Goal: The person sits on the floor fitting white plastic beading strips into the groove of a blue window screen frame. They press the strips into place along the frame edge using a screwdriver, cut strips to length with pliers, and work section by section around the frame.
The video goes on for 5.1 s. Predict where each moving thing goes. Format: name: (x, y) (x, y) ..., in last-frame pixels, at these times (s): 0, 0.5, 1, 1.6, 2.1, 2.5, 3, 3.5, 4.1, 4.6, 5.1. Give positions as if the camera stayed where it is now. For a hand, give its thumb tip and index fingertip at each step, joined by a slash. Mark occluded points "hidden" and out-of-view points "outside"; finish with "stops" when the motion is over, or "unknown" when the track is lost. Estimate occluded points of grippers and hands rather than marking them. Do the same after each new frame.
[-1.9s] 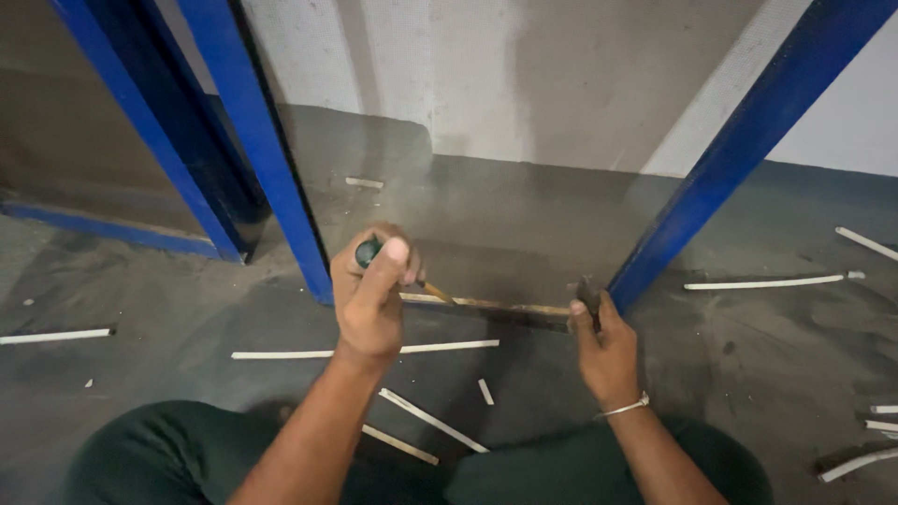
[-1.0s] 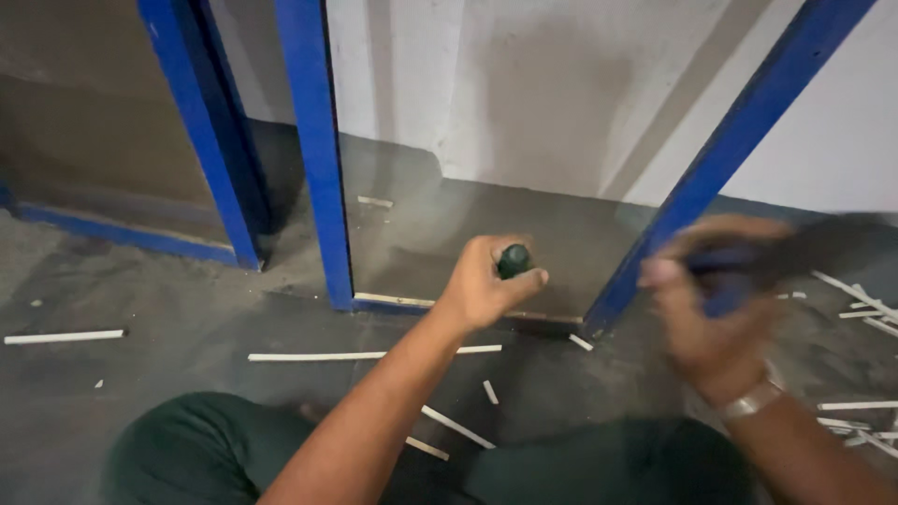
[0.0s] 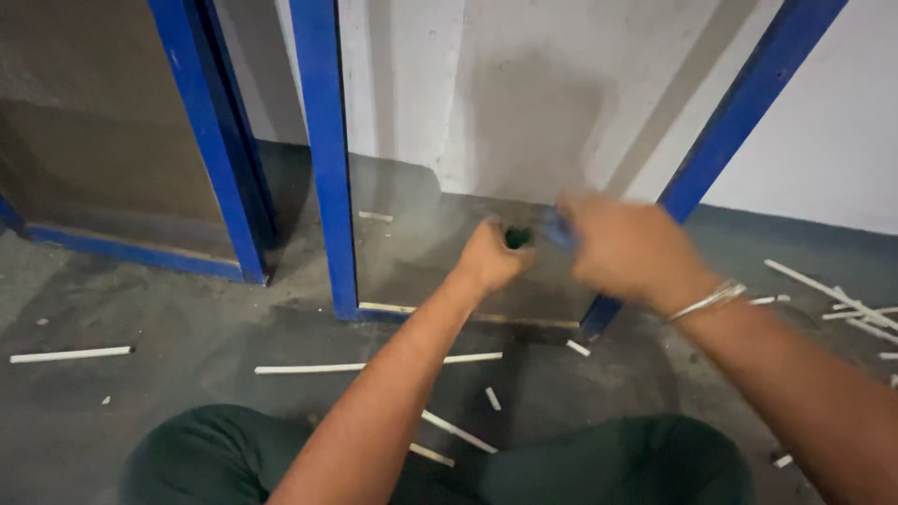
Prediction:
green-handled screwdriver with yellow shaft: (516, 241) (497, 282) (483, 275) (491, 264) (487, 384) (500, 409) (585, 340) (570, 381) (555, 400) (570, 342) (558, 369)
blue-handled pliers: (556, 231) (621, 372) (600, 368) stops
blue window screen frame: (505, 161) (505, 161) (502, 166) (500, 186) (496, 191) (503, 185) (505, 187) (497, 192) (495, 190) (498, 182) (491, 180)
left hand: (533, 254)/(519, 253) (494, 303)/(489, 297) (375, 305)/(336, 291) (376, 326)/(358, 313) (379, 326)/(358, 313) (378, 323)/(361, 312) (380, 318)/(364, 305) (376, 318)/(366, 303) (373, 319)/(352, 311) stops
right hand: (592, 238)/(576, 204) (621, 381)/(631, 366) (474, 230)/(476, 234) (490, 222)/(486, 227) (466, 415)/(459, 396) (489, 423)/(483, 395) (648, 371)/(630, 351) (603, 398)/(594, 375) (580, 404)/(574, 387) (630, 364)/(615, 348) (585, 359)/(581, 342)

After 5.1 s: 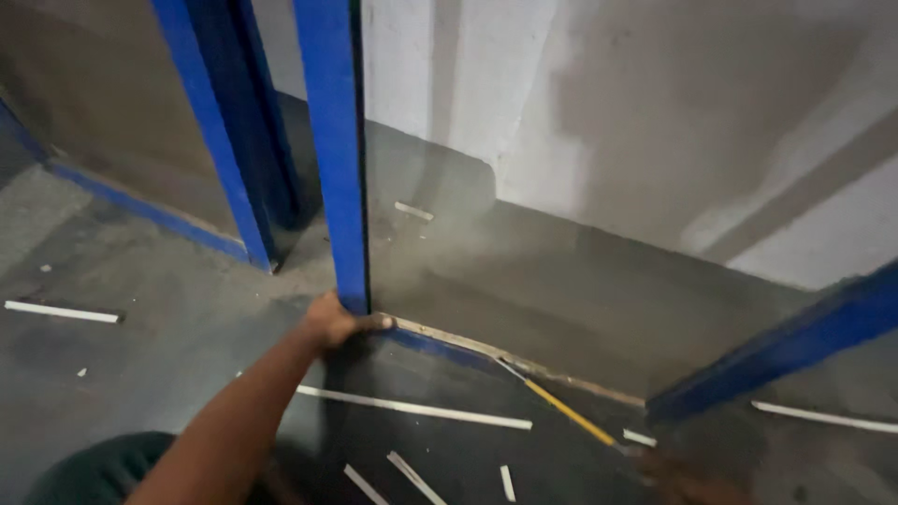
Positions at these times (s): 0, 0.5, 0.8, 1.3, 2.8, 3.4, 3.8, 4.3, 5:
green-handled screwdriver with yellow shaft: (603, 436) (594, 427) (507, 408) (591, 425) (632, 409) (631, 425) (616, 456) (605, 440) (599, 400)
blue window screen frame: (568, 196) (570, 207) (579, 205) (601, 209) (616, 212) (612, 214) (594, 197) (570, 192) (575, 206)
right hand: (643, 435)/(641, 410) (640, 472)/(619, 440) (547, 423)/(551, 423) (625, 459)/(633, 448) (681, 450)/(700, 457) (686, 484)/(682, 445) (653, 498)/(648, 463) (631, 469)/(635, 466) (631, 434)/(638, 417)

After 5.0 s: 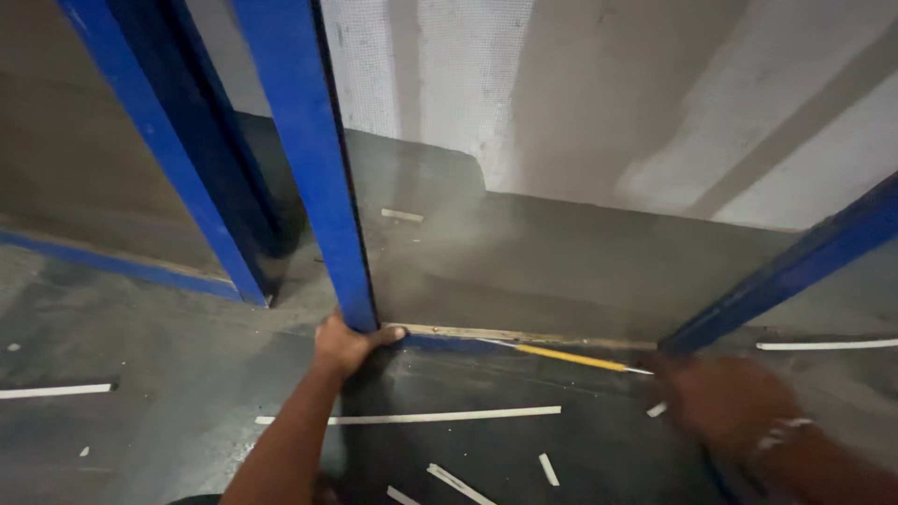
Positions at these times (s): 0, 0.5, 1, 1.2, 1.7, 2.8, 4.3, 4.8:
green-handled screwdriver with yellow shaft: (617, 368) (607, 355) (655, 377) (644, 368) (632, 401) (634, 354) (521, 350) (505, 345)
blue window screen frame: (561, 182) (562, 183) (573, 177) (571, 177) (554, 172) (550, 160) (565, 151) (582, 144)
left hand: (402, 335)/(367, 315) (404, 337)/(371, 319) (407, 336)/(377, 310) (406, 335)/(378, 318) (399, 336)/(369, 320) (403, 331)/(370, 320) (413, 324)/(374, 313) (416, 323)/(379, 318)
right hand: (654, 394)/(656, 377) (653, 379)/(664, 377) (705, 405)/(717, 407) (707, 401)/(714, 393) (662, 427)/(664, 417) (551, 347)/(549, 326) (524, 352)/(528, 377) (500, 353)/(501, 358)

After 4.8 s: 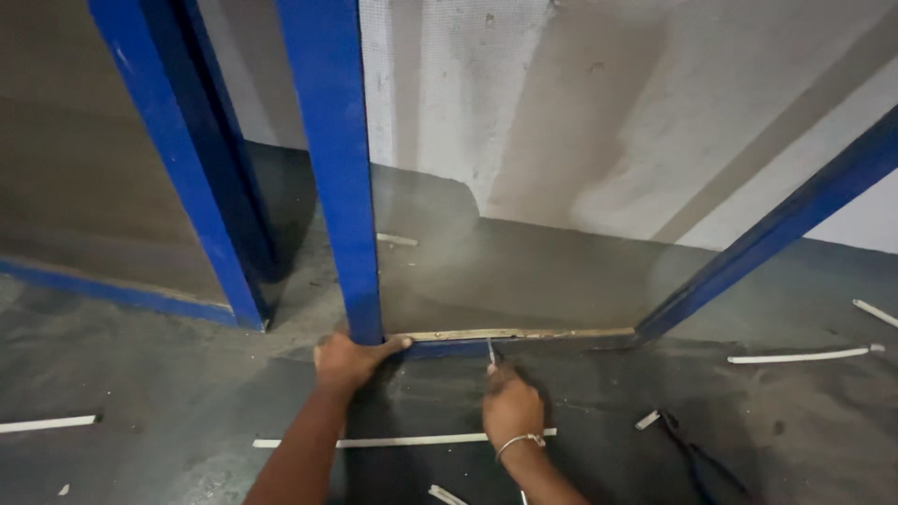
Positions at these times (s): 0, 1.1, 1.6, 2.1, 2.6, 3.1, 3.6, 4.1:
green-handled screwdriver with yellow shaft: (494, 365) (646, 434) (568, 393) (566, 398) (569, 358) (560, 390) (566, 424) (552, 424)
blue window screen frame: (561, 175) (544, 188) (526, 189) (530, 198) (536, 203) (549, 210) (523, 184) (508, 185)
left hand: (409, 345)/(370, 342) (392, 354)/(344, 340) (361, 333)/(313, 336) (367, 340)/(317, 320) (371, 341)/(323, 321) (377, 340)/(322, 319) (370, 333)/(317, 336) (430, 339)/(442, 338)
right hand: (490, 373)/(491, 379) (705, 463)/(676, 428) (610, 431)/(609, 405) (606, 435)/(589, 400) (590, 361)/(604, 370) (611, 445)/(630, 446) (591, 439)/(604, 470) (575, 437)/(592, 472)

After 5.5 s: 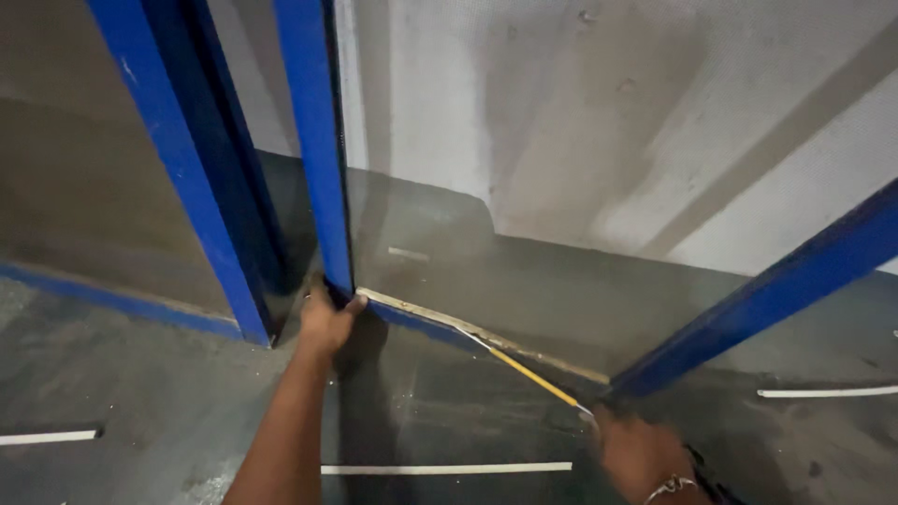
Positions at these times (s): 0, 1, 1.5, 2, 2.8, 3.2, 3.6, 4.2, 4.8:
green-handled screwdriver with yellow shaft: (564, 397) (584, 463) (690, 467) (747, 495) (738, 489) (673, 458) (697, 402) (695, 410) (699, 373)
blue-handled pliers: (706, 474) (706, 474) (706, 474) (706, 474) (706, 474) (706, 474) (706, 474) outside outside
blue window screen frame: (547, 182) (554, 213) (540, 241) (519, 244) (517, 245) (629, 316) stops
left hand: (367, 298)/(321, 269) (363, 353)/(302, 337) (358, 376)/(294, 360) (342, 364)/(275, 355) (345, 368)/(276, 361) (686, 457)/(663, 387) (744, 426)/(706, 431) (750, 436)/(719, 444) (743, 395)/(713, 407)
right hand: (598, 426)/(598, 413) outside/(632, 476) outside/(744, 488) outside outside/(778, 480) (726, 484)/(704, 442) (712, 500)/(730, 474) (889, 441)/(883, 441) outside

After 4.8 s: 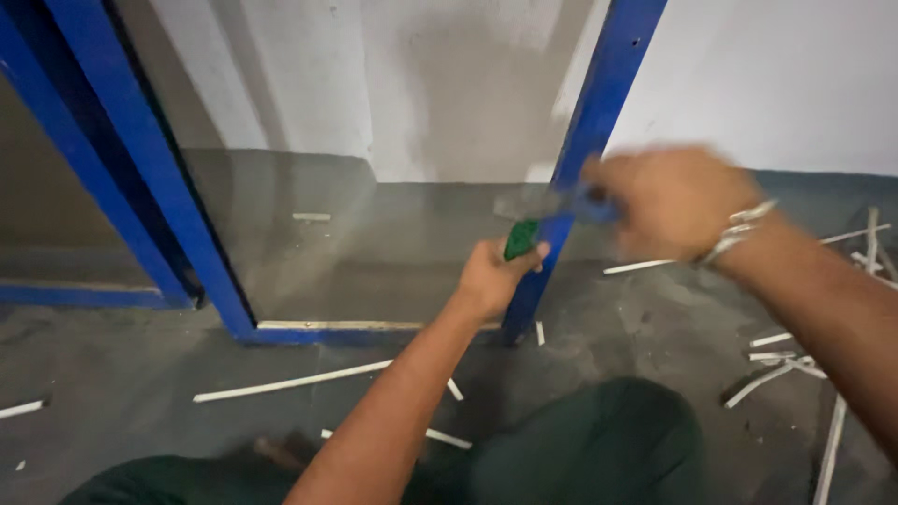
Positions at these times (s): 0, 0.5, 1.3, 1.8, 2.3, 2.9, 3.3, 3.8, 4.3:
green-handled screwdriver with yellow shaft: (519, 244) (512, 235) (508, 232) (475, 282) (489, 381) (524, 361) (517, 337) (517, 428) (529, 394)
blue-handled pliers: (564, 206) (549, 218) (668, 399) stops
blue window screen frame: (365, 161) (365, 161) (365, 161) (373, 175) (370, 188) (377, 177) (373, 170) (375, 171) (366, 163)
left hand: (545, 250)/(534, 268) (541, 244)/(529, 262) (535, 243)/(521, 261) (444, 336)/(432, 293) (435, 359)/(434, 299) (437, 314)/(443, 293) (437, 322)/(436, 305) (434, 324)/(438, 311) (434, 307)/(442, 290)
right hand: (601, 220)/(587, 171) (590, 219)/(577, 179) (660, 350)/(676, 324) (454, 245)/(449, 248) (487, 447)/(475, 429) (551, 405)/(539, 374) (562, 393)/(552, 349) (542, 465)/(543, 423) (579, 459)/(557, 408)

